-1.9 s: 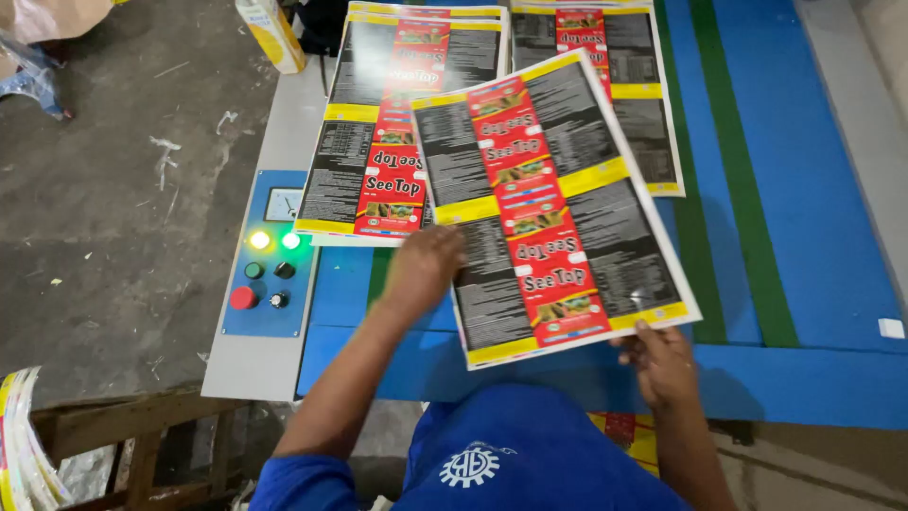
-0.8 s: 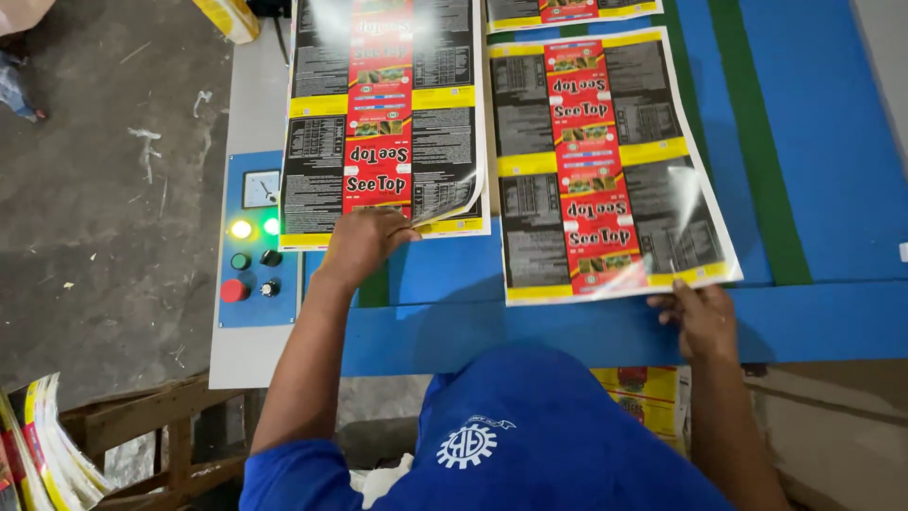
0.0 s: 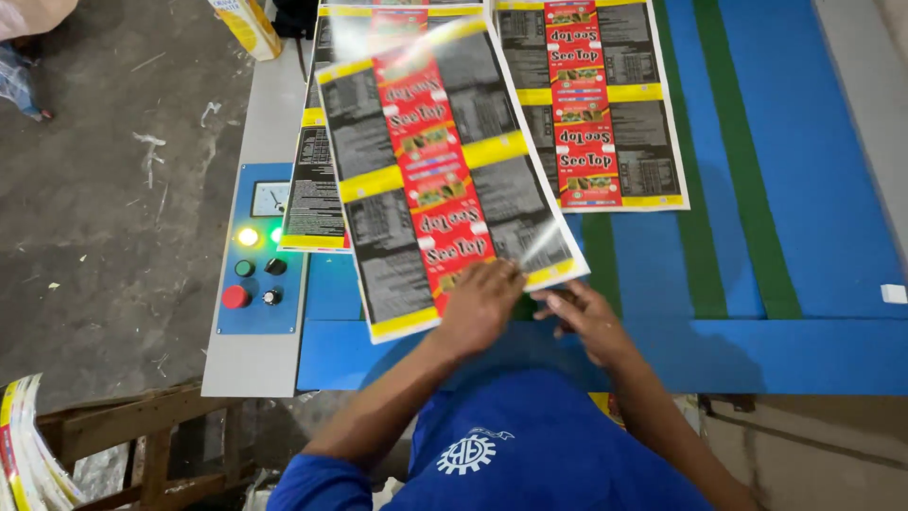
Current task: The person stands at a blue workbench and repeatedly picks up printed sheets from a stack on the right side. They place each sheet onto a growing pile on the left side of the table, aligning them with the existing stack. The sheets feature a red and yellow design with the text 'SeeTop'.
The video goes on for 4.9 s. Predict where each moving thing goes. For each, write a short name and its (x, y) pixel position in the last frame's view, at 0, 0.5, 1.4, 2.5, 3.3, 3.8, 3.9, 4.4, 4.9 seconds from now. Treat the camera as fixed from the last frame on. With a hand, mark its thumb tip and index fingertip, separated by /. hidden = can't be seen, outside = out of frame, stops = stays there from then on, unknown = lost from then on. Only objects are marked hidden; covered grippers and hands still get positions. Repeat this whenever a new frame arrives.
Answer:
SeeTop printed sheet: (440, 170) (552, 192) (601, 182) (592, 73) (592, 73) hidden hidden hidden hidden
SeeTop printed sheet: (319, 142) (319, 142) (399, 122) (545, 204) (620, 221) (590, 163) (574, 30) stops
SeeTop printed sheet: hidden hidden hidden (383, 93) (391, 88) (392, 122) (389, 118) (462, 150) (577, 189)
left hand: (513, 298)/(522, 276) (425, 255)/(415, 219) (411, 224)/(404, 227) (442, 218)/(428, 185) (396, 176)/(390, 180) (400, 198)/(389, 200) (356, 167)/(354, 175) (519, 295)/(526, 276) (438, 263)/(434, 226)
right hand: (555, 300)/(549, 278) (660, 317)/(655, 308) (684, 299)/(679, 290) (653, 319)/(649, 311) (710, 354)/(703, 344) (665, 274)/(659, 266) (664, 279)/(663, 265) (568, 291)/(560, 277) (675, 317)/(673, 309)

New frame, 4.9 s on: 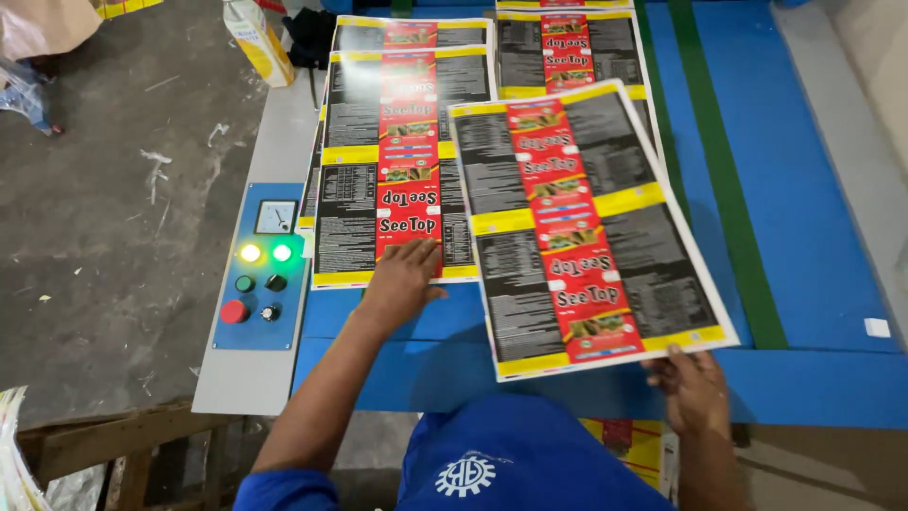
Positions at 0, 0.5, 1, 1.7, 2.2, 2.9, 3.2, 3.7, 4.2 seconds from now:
SeeTop printed sheet: (579, 221) (617, 261) (604, 213) (578, 89) (578, 89) (578, 89) (578, 89) hidden hidden
SeeTop printed sheet: (400, 156) (408, 157) (423, 169) (472, 210) (567, 236) (624, 249) (608, 216) (589, 93) (589, 93)
SeeTop printed sheet: hidden hidden hidden (370, 133) (370, 133) (414, 115) (424, 143) (408, 142) (398, 155)
left hand: (442, 289)/(439, 253) (415, 231)/(405, 236) (433, 250)/(426, 251) (536, 336)/(538, 313) (437, 255)/(424, 210) (396, 189)/(392, 191) (424, 238)/(411, 240) (377, 210)/(377, 209) (410, 273)/(410, 247)
right hand: (672, 348)/(669, 340) (700, 397)/(696, 387) (669, 331)/(666, 325) (567, 330)/(560, 314) (666, 356)/(663, 345) (705, 385)/(701, 377) (669, 338)/(667, 330) (647, 313)/(651, 297) (571, 318)/(564, 302)

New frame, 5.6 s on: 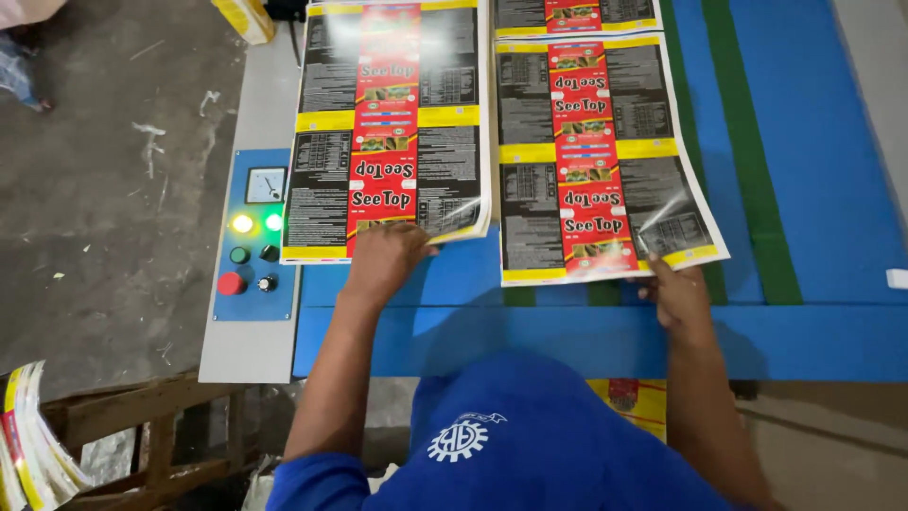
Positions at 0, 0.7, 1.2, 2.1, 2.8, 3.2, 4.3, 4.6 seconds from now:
SeeTop printed sheet: (596, 153) (530, 46) (530, 46) (530, 46) hidden hidden hidden hidden
SeeTop printed sheet: (389, 122) (256, 105) outside (571, 176) (590, 52) stops
SeeTop printed sheet: hidden hidden (262, 124) (376, 107) (374, 95) (480, 149) (597, 172) (585, 138)
SeeTop printed sheet: hidden hidden hidden hidden hidden (346, 112) (393, 103) (393, 109)
left hand: (436, 251)/(420, 246) (368, 175)/(349, 193) (461, 263)/(467, 239) (410, 208)/(402, 211) (383, 204)/(383, 191) (530, 275)/(522, 247) (415, 198)/(408, 203) (420, 206)/(416, 204)
right hand: (650, 257)/(651, 250) (611, 276)/(612, 264) (506, 256)/(492, 244) (678, 299)/(675, 293) (634, 241)/(633, 229) (568, 262)/(561, 257) (677, 297)/(672, 288) (658, 242)/(651, 236)

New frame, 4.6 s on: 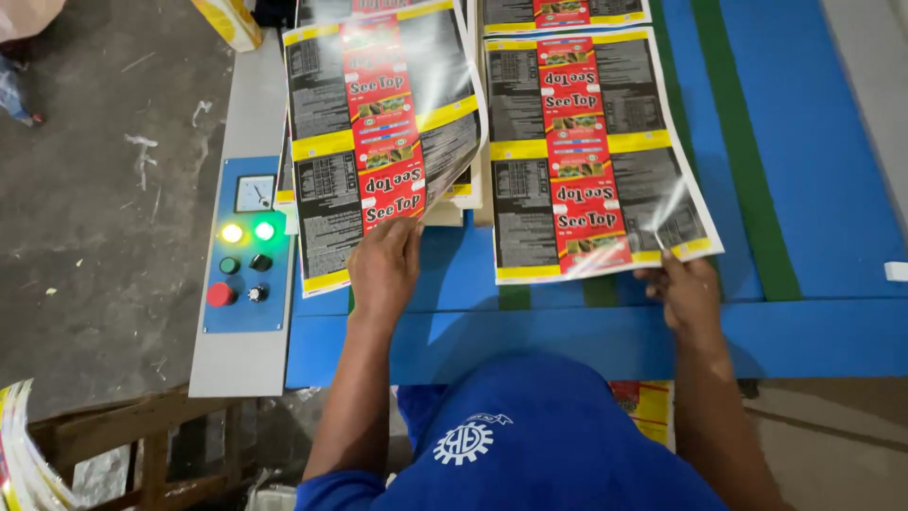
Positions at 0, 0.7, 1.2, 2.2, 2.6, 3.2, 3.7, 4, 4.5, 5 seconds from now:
SeeTop printed sheet: (587, 148) (590, 68) (590, 68) hidden hidden hidden hidden hidden hidden hidden
SeeTop printed sheet: (383, 133) (460, 168) (574, 181) (604, 146) (626, 38) (626, 38) (626, 38) (626, 38) hidden hidden
SeeTop printed sheet: hidden (351, 65) (351, 65) (389, 84) (423, 98) (570, 176) (640, 196) (636, 187) (615, 101) (615, 101)
SeeTop printed sheet: hidden hidden hidden hidden hidden (376, 75) (383, 76) (383, 92) (384, 92) (468, 167)
left hand: (417, 228)/(413, 225) (533, 297)/(539, 262) (440, 228)/(400, 182) (394, 170)/(384, 177) (434, 224)/(438, 212) (442, 213)/(416, 172) (395, 191)/(396, 190) (401, 189)/(396, 197) (392, 189)/(392, 182) (550, 303)/(543, 284)
right hand: (666, 252)/(659, 246) (565, 281)/(556, 267) (682, 315)/(679, 303) (668, 253)/(660, 247) (633, 265)/(631, 249) (658, 307)/(652, 295) (703, 335)/(696, 322) (681, 327)/(674, 316) (655, 250)/(649, 242) (561, 288)/(552, 280)

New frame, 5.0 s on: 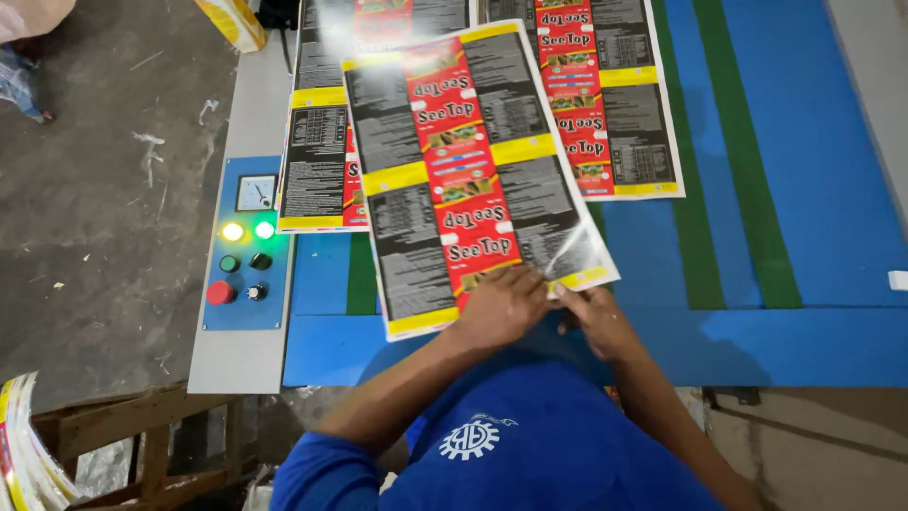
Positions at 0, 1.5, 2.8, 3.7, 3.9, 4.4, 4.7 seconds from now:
SeeTop printed sheet: (468, 170) (593, 154) (589, 43) hidden hidden hidden hidden
SeeTop printed sheet: (329, 106) (390, 108) (600, 180) (621, 145) (617, 50) stops
SeeTop printed sheet: hidden hidden (388, 95) (396, 105) (387, 100) (492, 159) (549, 173)
left hand: (548, 307)/(541, 287) (407, 215)/(411, 209) (414, 231)/(407, 212) (391, 204)/(389, 195) (372, 199)/(373, 189) (538, 299)/(540, 277) (461, 239)/(452, 220)
right hand: (560, 292)/(552, 284) (659, 260)/(650, 261) (689, 321)/(683, 311) (668, 261)/(662, 257) (666, 261)/(663, 252) (573, 285)/(563, 279) (651, 297)/(646, 291)

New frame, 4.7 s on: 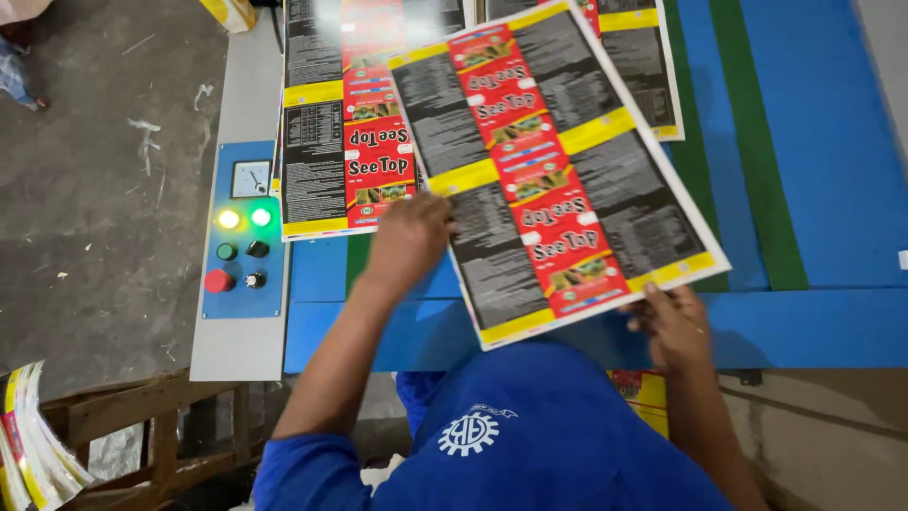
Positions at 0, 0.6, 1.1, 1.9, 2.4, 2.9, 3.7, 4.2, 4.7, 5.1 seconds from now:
SeeTop printed sheet: (542, 165) (623, 193) (598, 153) (574, 22) (574, 22) (574, 22) hidden hidden hidden hidden
SeeTop printed sheet: (357, 94) (389, 82) (390, 103) (474, 159) (589, 161) (633, 181) (582, 74) stops
SeeTop printed sheet: hidden hidden hidden (326, 117) (376, 99) (379, 97) (369, 100) (480, 158) (601, 173) (613, 194)
SeeTop printed sheet: hidden hidden hidden hidden hidden hidden hidden (330, 115) (380, 98) (380, 97)
left hand: (454, 233)/(444, 213) (384, 195)/(382, 195) (392, 203)/(387, 207) (541, 305)/(535, 286) (434, 242)/(422, 201) (395, 187)/(384, 193) (376, 196)/(374, 185) (540, 310)/(536, 274) (428, 237)/(420, 211) (397, 189)/(389, 194)
right hand: (648, 287)/(644, 281) (702, 327)/(696, 318) (655, 279)/(650, 274) (566, 285)/(555, 274) (683, 299)/(678, 293) (698, 324)/(691, 314) (655, 249)/(652, 235) (580, 274)/(571, 269) (693, 305)/(688, 298) (697, 325)/(691, 317)

